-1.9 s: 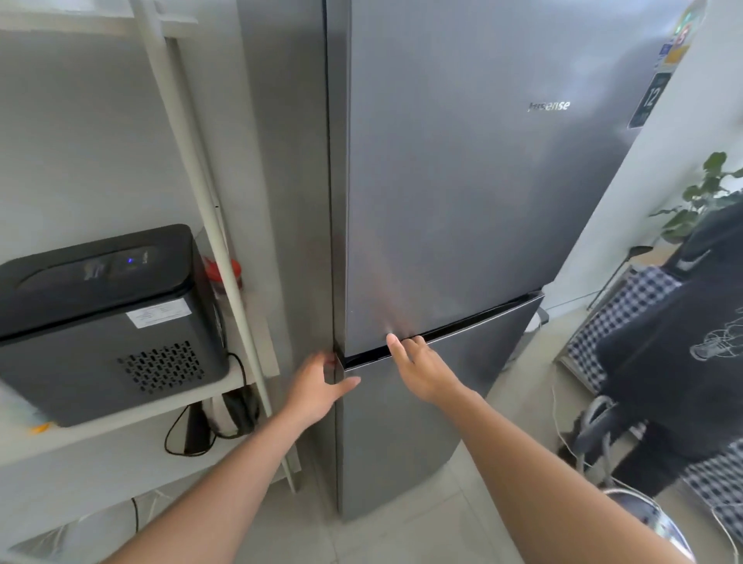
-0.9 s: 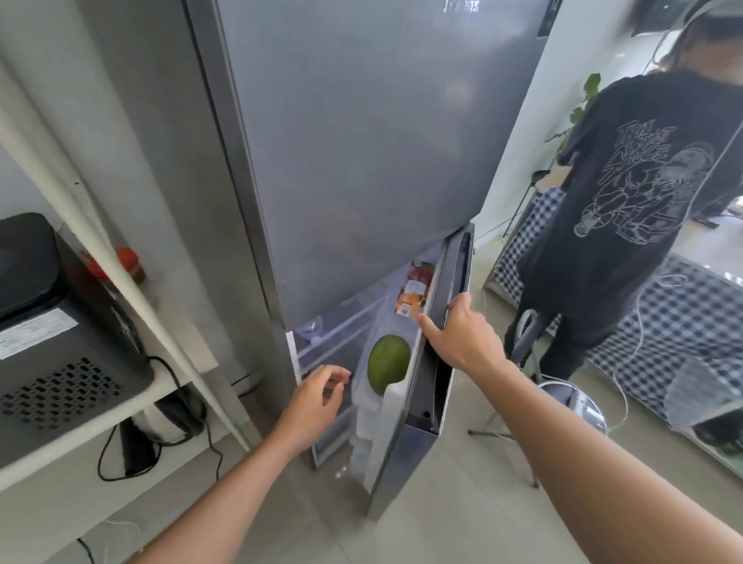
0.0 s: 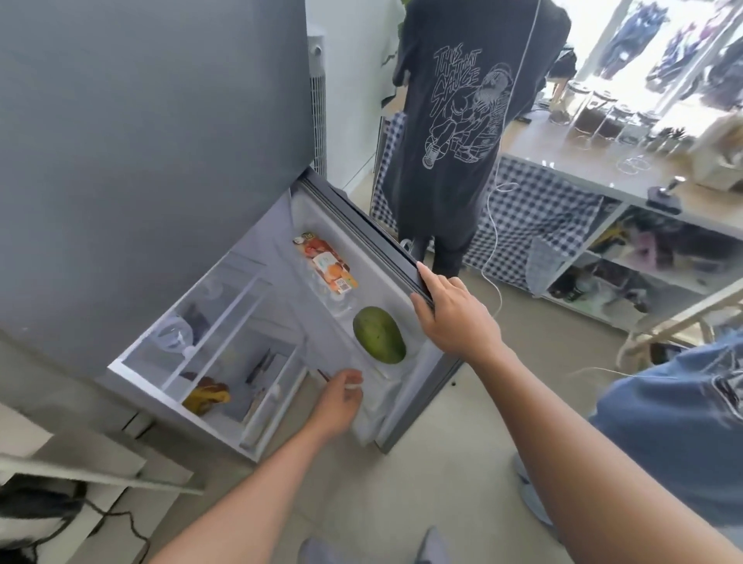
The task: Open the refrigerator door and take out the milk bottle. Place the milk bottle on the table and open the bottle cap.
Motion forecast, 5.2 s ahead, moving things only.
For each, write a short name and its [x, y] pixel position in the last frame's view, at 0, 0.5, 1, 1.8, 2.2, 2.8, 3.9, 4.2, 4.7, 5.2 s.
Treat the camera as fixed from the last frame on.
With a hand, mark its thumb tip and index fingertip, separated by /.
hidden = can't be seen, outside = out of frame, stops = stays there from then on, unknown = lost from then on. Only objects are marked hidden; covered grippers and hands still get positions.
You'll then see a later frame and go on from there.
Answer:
gray lower refrigerator door: [362, 320] [370, 313] [372, 315] [384, 310] [396, 317] [386, 351] [276, 341] [276, 341] [276, 341] hidden
white plastic milk bottle: hidden hidden [358, 373] [349, 391] [366, 406] [364, 482] outside outside outside outside
blue bottle cap: hidden hidden [336, 359] [344, 346] [350, 354] [328, 419] outside outside outside outside
left hand: [354, 393]/[358, 382] [392, 385]/[393, 384] [350, 375]/[358, 379] [340, 363]/[335, 389] [349, 373]/[348, 404] [331, 443]/[337, 479] outside outside outside outside
right hand: [415, 292]/[423, 260] [426, 293]/[432, 267] [430, 288]/[435, 267] [438, 281]/[442, 261] [445, 280]/[447, 258] [378, 338]/[408, 280] outside/[125, 532] outside outside outside

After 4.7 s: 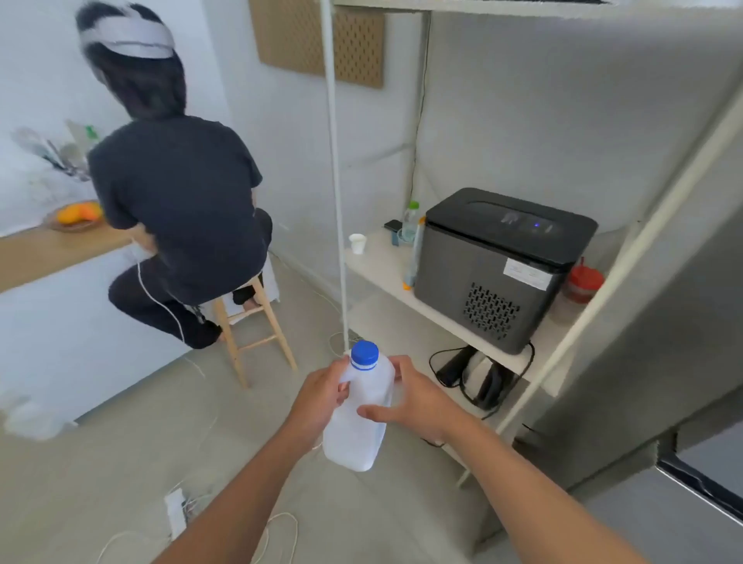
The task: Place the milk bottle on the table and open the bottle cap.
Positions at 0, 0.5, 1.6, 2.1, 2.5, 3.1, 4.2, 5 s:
white plastic milk bottle: [358, 413] [321, 440] outside hidden hidden hidden hidden hidden
blue bottle cap: [365, 352] [296, 383] outside hidden hidden hidden hidden hidden
left hand: [348, 362]/[335, 388] [280, 400]/[305, 423] outside unknown
right hand: [361, 413]/[383, 369] [324, 440]/[319, 384] outside unknown

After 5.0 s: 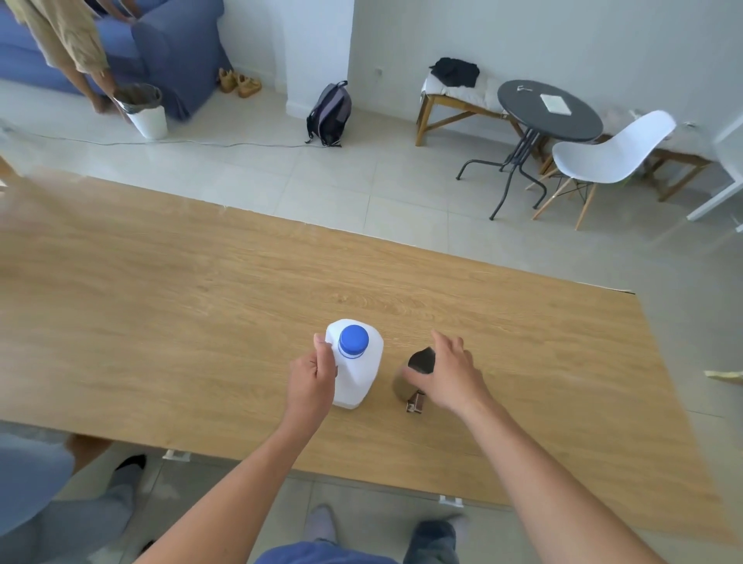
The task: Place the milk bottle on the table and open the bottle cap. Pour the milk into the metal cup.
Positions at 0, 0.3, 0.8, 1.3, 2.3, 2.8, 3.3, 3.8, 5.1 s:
white plastic milk bottle: [354, 367] [354, 376] [352, 381] [368, 375] [367, 371] [367, 374] [360, 386] [349, 398] [332, 382]
blue bottle cap: [354, 340] [355, 344] [354, 348] [388, 322] [447, 427] [460, 429] stops
metal cup with spout: [418, 374] [419, 376] [421, 378] [423, 381] [423, 381] [423, 378] [420, 392] stops
left hand: [323, 336]/[318, 375] [320, 348]/[328, 392] [319, 356]/[326, 397] [334, 341]/[331, 373] [334, 339]/[337, 371] [334, 341]/[333, 375] [349, 346]/[338, 378] [375, 369]/[338, 383] [398, 383]/[368, 379]
right hand: [400, 363]/[434, 331] [347, 332]/[386, 338] [352, 357]/[360, 331] [397, 336]/[392, 308] [457, 407]/[466, 400] [414, 401]/[412, 404] [411, 407]/[444, 378] [406, 399]/[437, 366] [401, 402]/[433, 367]

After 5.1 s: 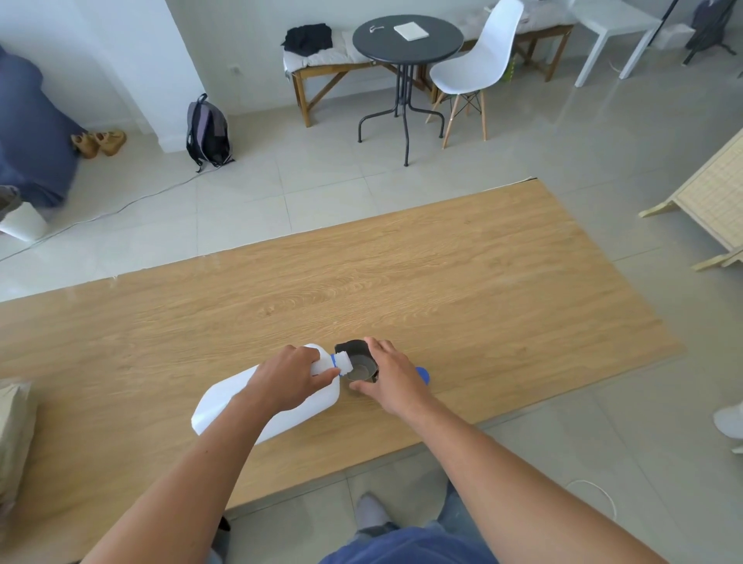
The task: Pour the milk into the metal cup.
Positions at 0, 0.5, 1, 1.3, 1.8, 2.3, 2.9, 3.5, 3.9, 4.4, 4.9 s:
left hand: [335, 366]/[305, 377] [339, 366]/[307, 372] [337, 366]/[308, 371] [338, 364]/[308, 368] [341, 362]/[311, 365] stops

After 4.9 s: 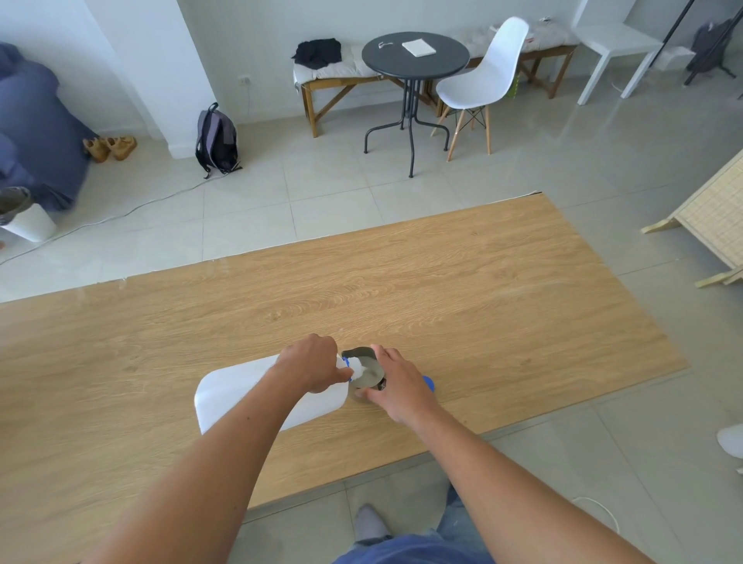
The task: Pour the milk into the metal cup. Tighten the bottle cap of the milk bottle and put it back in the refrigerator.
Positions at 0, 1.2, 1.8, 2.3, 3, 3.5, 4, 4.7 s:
white plastic milk bottle: [273, 392] [274, 390] [274, 390] [274, 389] [282, 399] [287, 385] [297, 367] [297, 370]
blue bottle cap: [427, 384] [427, 384] [427, 384] [427, 384] [427, 384] [427, 384] [419, 369] [407, 346]
left hand: [351, 368]/[322, 367] [350, 368]/[325, 366] [351, 368]/[326, 361] [350, 366]/[327, 361] [351, 370]/[323, 376] [326, 355]/[301, 380] [282, 365]/[294, 390] [277, 365]/[291, 393]
right hand: [356, 388]/[376, 340] [357, 388]/[376, 340] [358, 386]/[376, 340] [356, 387]/[376, 341] [361, 382]/[390, 343] [359, 381]/[384, 351] [406, 374]/[409, 363] [398, 347]/[407, 341]

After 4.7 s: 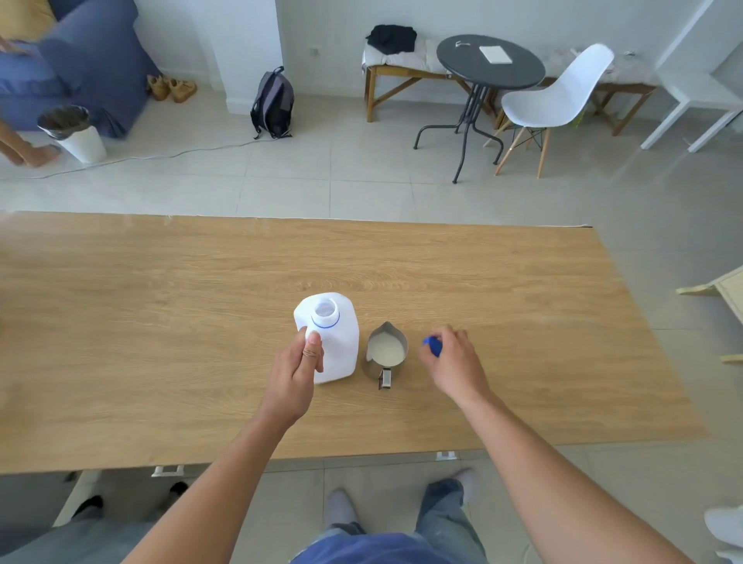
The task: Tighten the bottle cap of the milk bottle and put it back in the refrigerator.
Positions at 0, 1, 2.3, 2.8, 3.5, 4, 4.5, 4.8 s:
white plastic milk bottle: [329, 341] [326, 353] [329, 379] [330, 389] [342, 403] [341, 411] [340, 411] [370, 436]
blue bottle cap: [433, 345] [324, 322] [321, 340] [321, 346] [332, 371] [330, 380] [337, 383] [376, 408]
left hand: [311, 331]/[317, 361] [303, 337]/[306, 374] [301, 344]/[315, 358] [296, 347]/[298, 373] [301, 382]/[310, 403] [300, 390]/[311, 405] [306, 382]/[317, 398] [345, 401]/[337, 429]
right hand: [424, 344]/[433, 340] [329, 327]/[309, 309] [308, 358]/[353, 340] [331, 361]/[352, 352] [334, 429]/[346, 346] [331, 442]/[347, 369] [332, 441]/[358, 375] [358, 464]/[401, 401]

